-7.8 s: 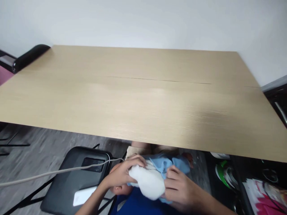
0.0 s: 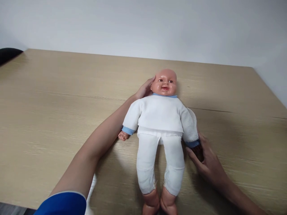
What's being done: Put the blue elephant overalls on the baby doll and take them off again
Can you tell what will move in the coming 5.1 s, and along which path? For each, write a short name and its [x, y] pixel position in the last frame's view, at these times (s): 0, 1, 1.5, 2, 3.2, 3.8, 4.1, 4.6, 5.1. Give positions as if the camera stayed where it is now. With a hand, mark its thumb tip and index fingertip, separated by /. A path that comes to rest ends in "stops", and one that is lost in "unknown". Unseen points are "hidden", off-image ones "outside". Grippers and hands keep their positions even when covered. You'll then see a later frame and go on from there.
baby doll in white top: [161, 127] [160, 127] [161, 127] [164, 147] stops
blue elephant overalls: hidden hidden hidden hidden [180, 202] outside hidden outside [218, 185]
left hand: [156, 72]/[166, 77] [157, 78]/[161, 77] [158, 79]/[161, 81] [198, 98]/[198, 86] [174, 213]/[169, 197] unknown
right hand: [187, 147]/[191, 128] [186, 149]/[190, 129] [185, 147]/[189, 129] [184, 142]/[195, 123] [195, 197]/[190, 185] outside unknown

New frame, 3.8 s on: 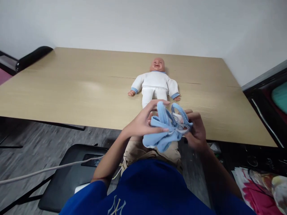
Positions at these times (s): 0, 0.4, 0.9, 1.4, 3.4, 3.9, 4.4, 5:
blue elephant overalls: [166, 128] [168, 94] [167, 78] [168, 82] [163, 72] [163, 81] [160, 108] [157, 113]
left hand: [168, 136]/[168, 106] [177, 75]/[171, 72] [162, 44]/[166, 42] [174, 72]/[168, 72] [159, 57]/[156, 71] [147, 79]/[151, 81] [158, 113]/[154, 113] [148, 109]/[147, 104]
right hand: [179, 127]/[180, 122] [179, 82]/[178, 72] [181, 41]/[182, 51] [186, 40]/[184, 47] [165, 79]/[161, 84] [168, 78]/[157, 78] [161, 109]/[164, 105] [155, 111]/[155, 106]

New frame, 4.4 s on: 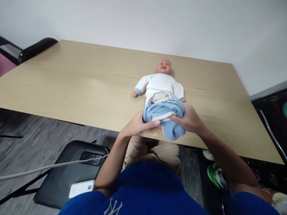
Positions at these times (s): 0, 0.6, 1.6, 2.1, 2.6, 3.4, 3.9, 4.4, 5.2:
blue elephant overalls: [165, 115] [160, 117] [157, 119] [157, 116] [156, 114] [161, 112] [163, 115] [165, 115] [167, 109]
left hand: [163, 121]/[158, 119] [151, 112]/[150, 106] [147, 118]/[145, 117] [147, 111]/[146, 109] [146, 111]/[145, 106] [145, 110]/[147, 100] [162, 110]/[162, 105] [163, 116]/[162, 113] [164, 112]/[160, 108]
right hand: [166, 116]/[168, 111] [158, 115]/[159, 109] [157, 118]/[157, 111] [156, 117]/[156, 110] [153, 117]/[153, 104] [167, 106]/[167, 102] [168, 114]/[164, 110] [172, 117]/[174, 116] [175, 104]/[171, 104]

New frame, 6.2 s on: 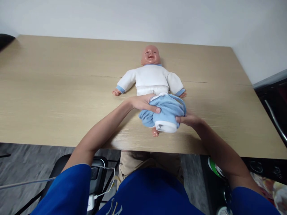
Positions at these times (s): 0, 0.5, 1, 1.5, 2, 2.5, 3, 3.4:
blue elephant overalls: [164, 112] [164, 110] [166, 117] [163, 124] [162, 122] [159, 114] [154, 110] [153, 110]
left hand: [164, 114]/[161, 112] [157, 118]/[163, 110] [165, 117]/[169, 110] [158, 125]/[164, 111] [159, 126]/[164, 110] [160, 123]/[155, 114] [144, 110]/[143, 107] [137, 97]/[136, 100]
right hand: [172, 119]/[162, 110] [172, 117]/[162, 109] [167, 121]/[169, 109] [168, 131]/[171, 124] [168, 128]/[169, 120] [167, 122]/[168, 114] [168, 100]/[169, 100] [166, 98]/[168, 98]

